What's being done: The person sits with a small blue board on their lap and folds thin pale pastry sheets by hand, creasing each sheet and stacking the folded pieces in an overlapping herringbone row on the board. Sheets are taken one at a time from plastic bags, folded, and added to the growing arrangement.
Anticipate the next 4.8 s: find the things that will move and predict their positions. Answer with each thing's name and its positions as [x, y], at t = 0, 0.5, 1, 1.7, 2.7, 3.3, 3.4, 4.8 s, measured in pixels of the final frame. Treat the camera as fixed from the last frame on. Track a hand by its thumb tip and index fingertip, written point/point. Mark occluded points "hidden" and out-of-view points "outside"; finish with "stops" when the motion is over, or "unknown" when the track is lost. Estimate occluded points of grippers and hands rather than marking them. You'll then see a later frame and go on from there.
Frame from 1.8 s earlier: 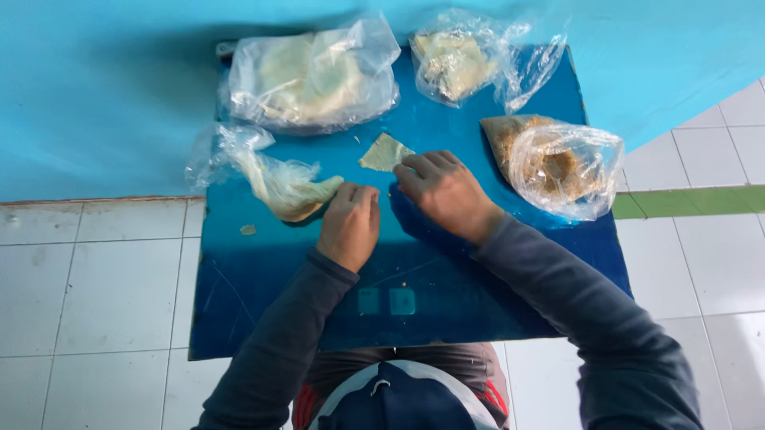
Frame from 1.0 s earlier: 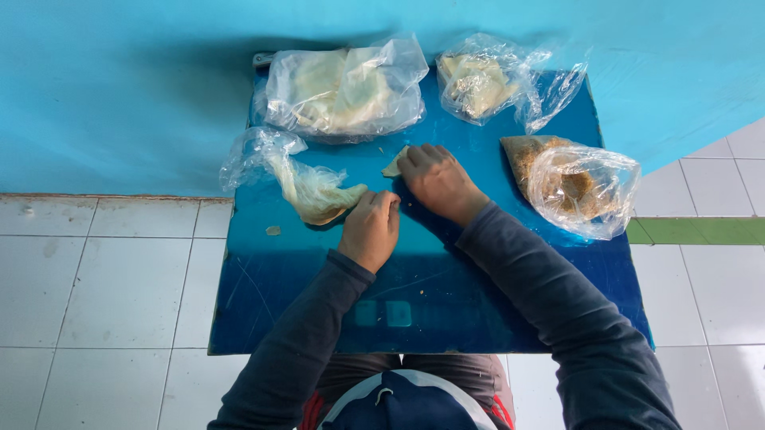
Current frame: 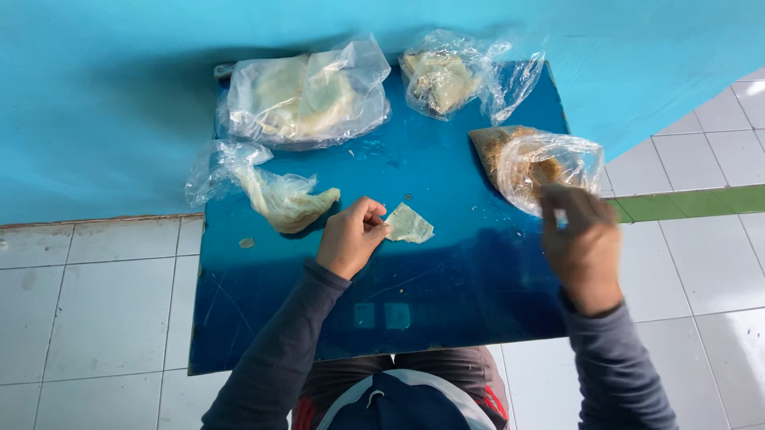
small clear plastic spoon: hidden [553, 186] [558, 187] [574, 196] [414, 230] [442, 207] [493, 185] hidden
right hand: [543, 196]/[544, 191] [539, 200]/[556, 188] [565, 194]/[566, 188] [596, 202]/[590, 194] [449, 235]/[430, 220] [478, 218]/[474, 210] [533, 205]/[529, 195] [419, 233]/[414, 222]

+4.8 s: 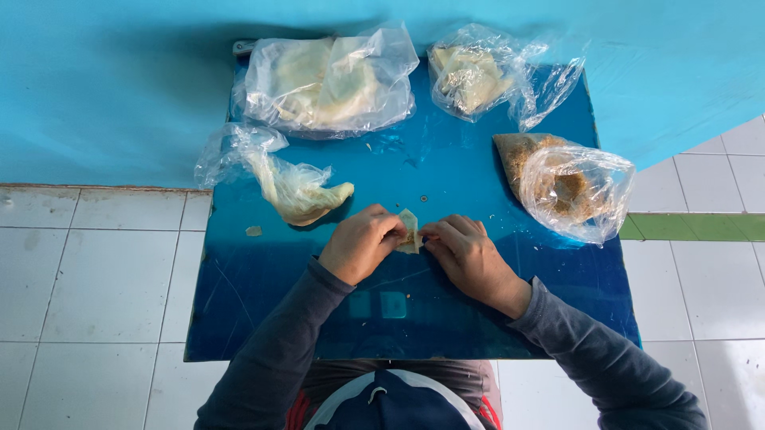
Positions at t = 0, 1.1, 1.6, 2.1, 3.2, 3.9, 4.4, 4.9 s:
thin pale pastry sheet: [409, 233] [408, 229] [406, 222] [403, 223] [403, 218] [403, 216] [401, 214] [396, 201]
left hand: [401, 239]/[400, 231] [407, 245]/[403, 234] [403, 249]/[401, 234] [403, 258]/[401, 231] [404, 231]/[397, 225] [404, 218]/[393, 214] [401, 213]/[389, 209] [383, 198]/[384, 185]
right hand: [429, 246]/[425, 234] [420, 244]/[419, 233] [418, 251]/[409, 236] [410, 236]/[410, 226] [407, 231]/[406, 223] [410, 225]/[408, 211] [413, 224]/[409, 207] [402, 220]/[402, 188]

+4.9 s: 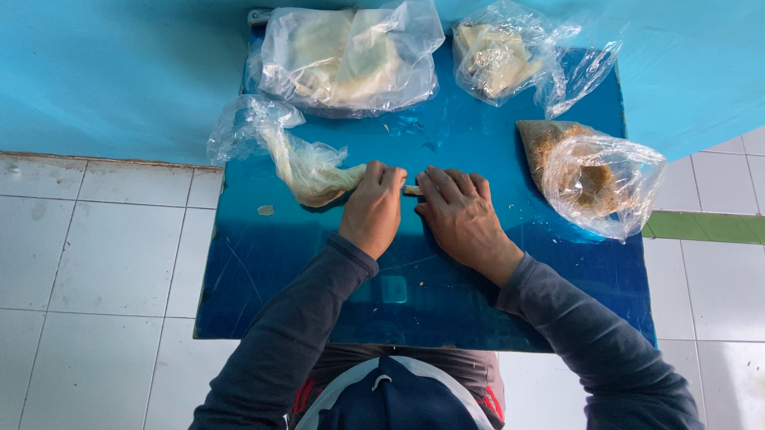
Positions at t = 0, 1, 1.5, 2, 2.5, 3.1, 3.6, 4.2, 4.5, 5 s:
thin pale pastry sheet: [411, 190] [524, 202] hidden hidden hidden hidden hidden hidden hidden hidden
clear plastic bag of small pastry pieces: [512, 57] [512, 57] [512, 57] [512, 57] [512, 57] [512, 57] [494, 70] [483, 115] stops
left hand: [398, 186]/[400, 173] [412, 198]/[412, 181] [419, 209]/[414, 198] [417, 213]/[412, 202] [426, 220]/[418, 215] [431, 217]/[420, 213] [431, 212]/[418, 207] [424, 205]/[414, 200] [422, 205]/[412, 202] [424, 204]/[417, 195]
right hand: [417, 210]/[418, 177] [532, 220]/[533, 207] [611, 332]/[606, 324] [547, 297]/[545, 293] [745, 368]/[737, 374] [599, 38]/[650, 6] [526, 71]/[551, 33] [482, 160]/[474, 141] [450, 109]/[497, 48] [447, 114]/[476, 59]

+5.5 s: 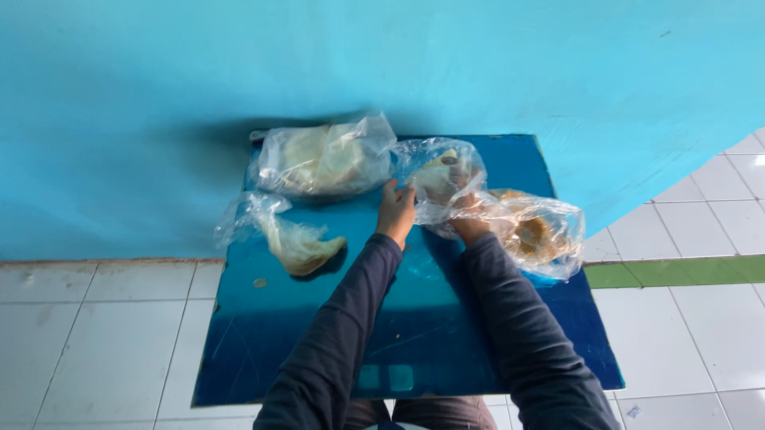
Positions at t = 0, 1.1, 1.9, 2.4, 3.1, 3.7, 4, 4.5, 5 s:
clear plastic bag of small pastry pieces: [440, 178] [446, 190] [446, 193] [446, 193] [446, 194] [446, 193] [454, 190] [448, 155] [451, 154]
stack of pale pastry sheets: hidden hidden hidden [438, 203] [480, 264] [425, 326] stops
left hand: [415, 174]/[397, 169] [418, 187]/[412, 183] [413, 188]/[407, 182] [412, 186]/[405, 184] [413, 179]/[412, 181] [399, 227]/[390, 210] [420, 291]/[420, 272] [427, 330]/[431, 298] [419, 340]/[439, 301]
right hand: [413, 182]/[435, 143] [424, 195]/[432, 155] [427, 210]/[420, 184] [427, 210]/[421, 184] [478, 254]/[484, 235] [430, 313]/[433, 273] [452, 257]/[464, 188] [439, 182]/[432, 154] [453, 236]/[451, 192]

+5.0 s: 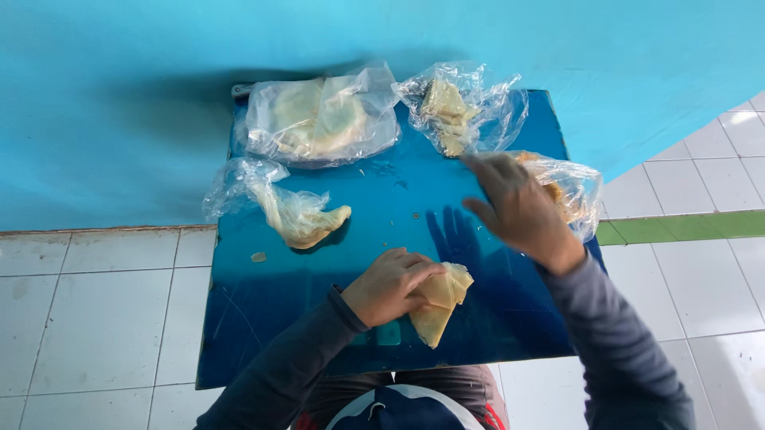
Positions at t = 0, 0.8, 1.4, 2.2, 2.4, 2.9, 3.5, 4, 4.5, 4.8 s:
stack of pale pastry sheets: [439, 300] [440, 311] [430, 313] [431, 319] [431, 322] [423, 262] [406, 233] [401, 229] stops
torn pale pastry scrap: hidden hidden [459, 281] [496, 289] [493, 287] [464, 216] [412, 208] [435, 208] [516, 125] hidden
left hand: [426, 310]/[447, 270] [416, 297]/[414, 272] [423, 319]/[414, 265] [426, 311]/[416, 281] [426, 307]/[417, 288] [413, 245]/[416, 237] [391, 231]/[392, 214] [382, 230]/[385, 216] [382, 226]/[385, 215] [384, 223]/[387, 213]
right hand: [465, 204]/[466, 156] [452, 344]/[455, 297] [472, 292]/[470, 282] [514, 290]/[507, 284] [512, 289]/[502, 280] [475, 234]/[475, 221] [443, 199]/[434, 188] [445, 204]/[439, 203] [520, 116]/[515, 112] [472, 106]/[453, 102]

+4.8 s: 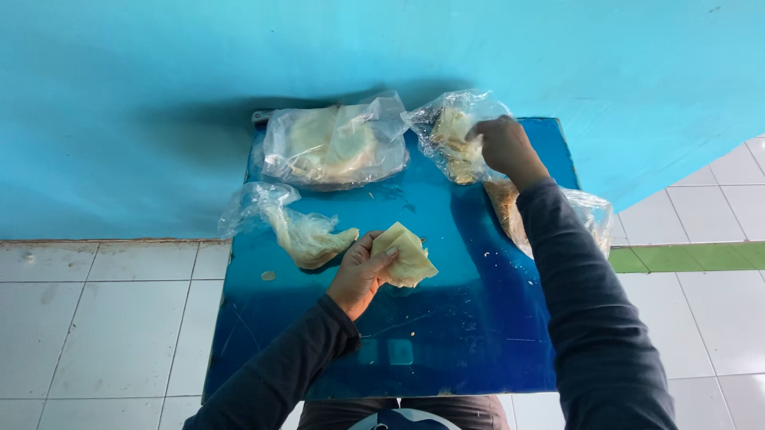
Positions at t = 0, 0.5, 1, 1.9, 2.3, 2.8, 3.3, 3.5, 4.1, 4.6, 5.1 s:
stack of pale pastry sheets: [403, 256] [404, 252] [403, 252] [398, 240] [400, 245] [401, 249] [401, 252] [398, 255] [386, 272] stops
thin pale pastry sheet: hidden hidden hidden hidden hidden hidden [409, 258] [423, 250] [452, 202] [407, 203] [412, 208]
left hand: [391, 247]/[395, 237] [393, 244]/[396, 234] [392, 244]/[396, 234] [393, 260]/[397, 223] [403, 262]/[401, 230] [403, 263]/[403, 233] [406, 268]/[402, 235] [401, 263]/[398, 239] [380, 271]/[384, 250] stops
right hand: [482, 133]/[463, 130] [489, 130]/[483, 134] [453, 133]/[470, 131] [414, 262]/[414, 242] [416, 270]/[414, 256] [417, 269]/[415, 256] [423, 263]/[420, 258] [436, 243]/[427, 244] [455, 194]/[454, 193] [401, 215]/[405, 206] [446, 201]/[443, 190]

